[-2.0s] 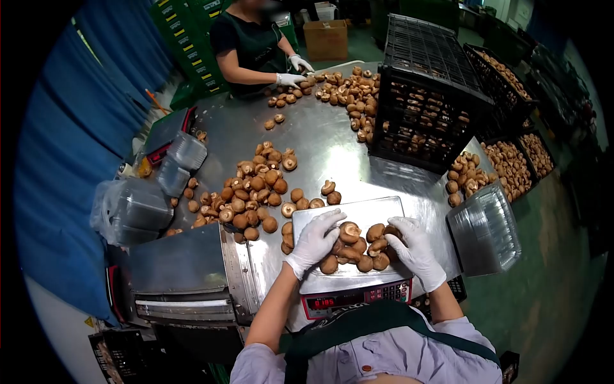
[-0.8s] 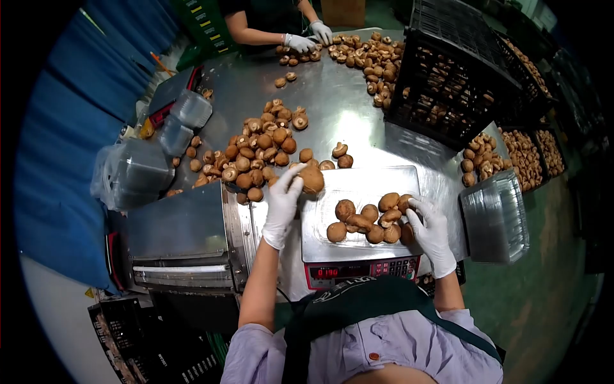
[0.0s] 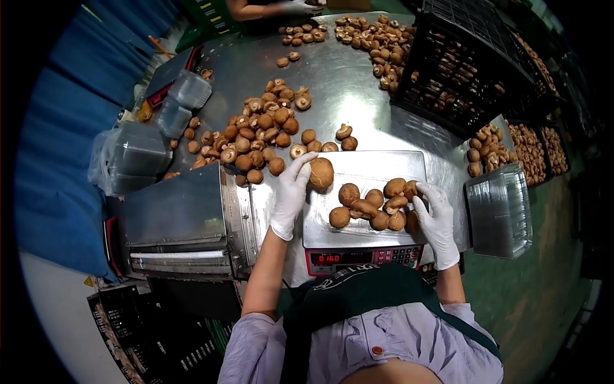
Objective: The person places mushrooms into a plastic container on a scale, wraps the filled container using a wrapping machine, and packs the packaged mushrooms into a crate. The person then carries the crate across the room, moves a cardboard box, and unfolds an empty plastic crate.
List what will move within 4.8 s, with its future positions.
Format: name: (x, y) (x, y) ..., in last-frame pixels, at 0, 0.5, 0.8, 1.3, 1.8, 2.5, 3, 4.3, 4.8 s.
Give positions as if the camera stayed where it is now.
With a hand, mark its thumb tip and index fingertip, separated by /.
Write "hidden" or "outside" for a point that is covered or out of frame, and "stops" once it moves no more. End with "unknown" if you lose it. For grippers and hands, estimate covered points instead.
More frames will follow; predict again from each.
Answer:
large brown mushroom: (320, 174) (273, 183) (271, 183) stops
round brown mushroom: (308, 136) (308, 136) (308, 136) (307, 132) (323, 183) stops
left hand: (309, 164)/(315, 157) (260, 179)/(263, 172) (271, 167)/(267, 158) (308, 133)/(306, 124) (315, 195)/(322, 170) (319, 208)/(314, 181) (341, 208)/(344, 190) (342, 211)/(340, 194) (340, 208)/(337, 202)
right hand: (415, 201)/(419, 186) (406, 201)/(415, 182) (400, 199)/(408, 180) (404, 192)/(410, 176) (407, 195)/(413, 179) (426, 195)/(429, 183) (436, 209)/(439, 196) (410, 202)/(410, 201) (348, 224)/(355, 199)

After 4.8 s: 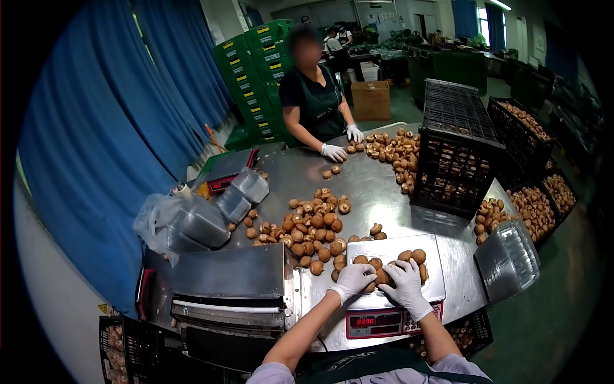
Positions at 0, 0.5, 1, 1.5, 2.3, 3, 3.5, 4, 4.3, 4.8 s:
left hand: (375, 276)/(373, 273) (372, 273)/(373, 271) (372, 274)/(372, 270) (339, 328)/(335, 333) (332, 288)/(328, 282) unknown
right hand: (381, 287)/(385, 267) (381, 286)/(386, 266) (381, 287)/(386, 267) (389, 283)/(394, 265) (435, 276)/(438, 267) unknown

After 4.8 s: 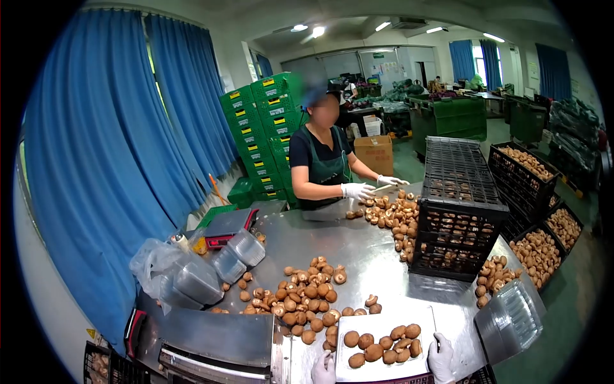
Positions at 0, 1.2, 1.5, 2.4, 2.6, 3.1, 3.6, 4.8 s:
clear plastic tray of mushrooms: (383, 346) (339, 350) (248, 340) (213, 338) stops
clear plastic wrap film: hidden hidden hidden (210, 367) (207, 366) (150, 337) (216, 332) (217, 333)
left hand: (329, 361)/(331, 359) (292, 346)/(293, 344) (217, 335)/(220, 336) (177, 361)/(182, 360) (178, 361)/(178, 359) (118, 315)/(120, 316) (193, 319)/(195, 308) (193, 321)/(196, 311)
right hand: (433, 345)/(436, 337) (383, 345)/(389, 346) (283, 341)/(294, 342) (245, 379)/(236, 369) (248, 381)/(245, 374) (193, 349)/(194, 347) (238, 325)/(237, 316) (239, 326)/(238, 316)

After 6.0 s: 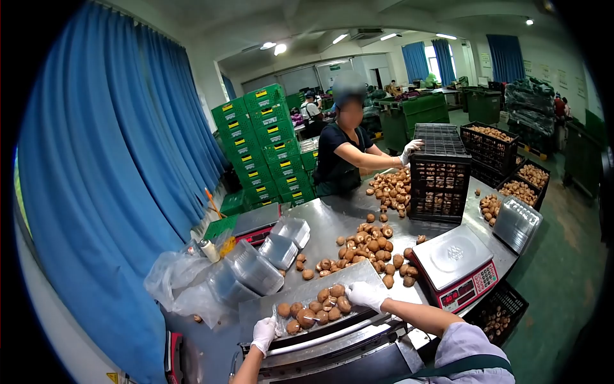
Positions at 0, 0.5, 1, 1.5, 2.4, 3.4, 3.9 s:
clear plastic tray of mushrooms: (314, 308) (332, 333) (353, 358) (376, 383) (412, 367) outside hidden
clear plastic wrap film: (314, 308) (331, 331) (350, 356) (372, 381) (413, 367) outside hidden

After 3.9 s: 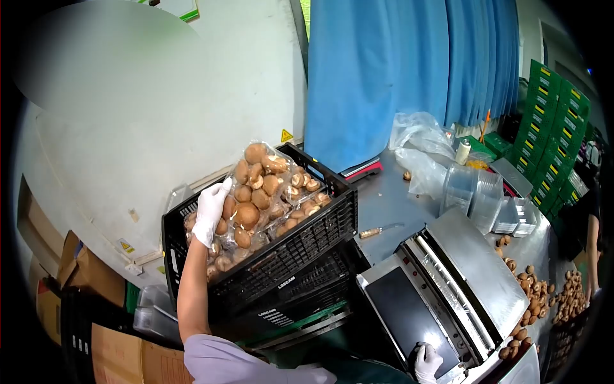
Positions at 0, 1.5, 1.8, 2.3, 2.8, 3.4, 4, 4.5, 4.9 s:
left hand: (230, 182)/(230, 193) (332, 198)/(337, 190) (328, 191)/(330, 185) (486, 321)/(492, 317) outside (510, 379)/(508, 379) (493, 355)/(490, 351) (507, 336)/(509, 342) (513, 318)/(521, 321)

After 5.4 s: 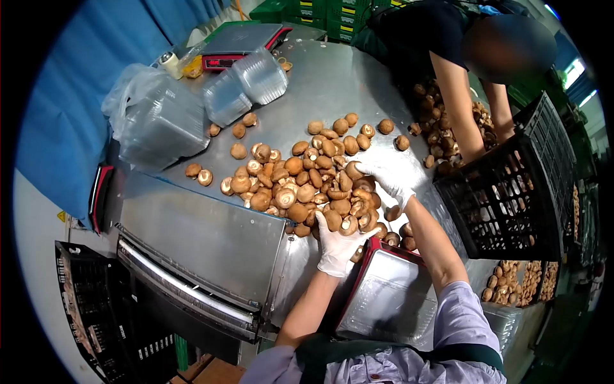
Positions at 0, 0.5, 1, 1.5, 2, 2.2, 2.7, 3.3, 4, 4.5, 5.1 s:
handful of brown mushrooms: (349, 204) (354, 213) (417, 294) (398, 312) stops
brown mushroom: hidden hidden hidden hidden (388, 338) (388, 338) (388, 338) (388, 338) (386, 337) (310, 286) (311, 297)
left hand: (315, 212)/(350, 201) (326, 211)/(356, 203) (397, 287)/(425, 287) (387, 316)/(403, 312) (351, 339)/(356, 322) (336, 286)/(336, 272) (327, 238)/(324, 218) (394, 340)/(412, 324) (376, 340)/(381, 326) (317, 286)/(306, 267) (351, 298)/(352, 277)
right hand: (356, 167)/(350, 165) (359, 198)/(361, 197) (439, 292)/(447, 278) (428, 316)/(438, 303) (432, 327)/(445, 314) (440, 324)/(450, 312) (448, 332)/(456, 323) (434, 373)/(437, 362) (443, 359)/(444, 349) (441, 343)/(444, 335) (429, 327)/(428, 325)

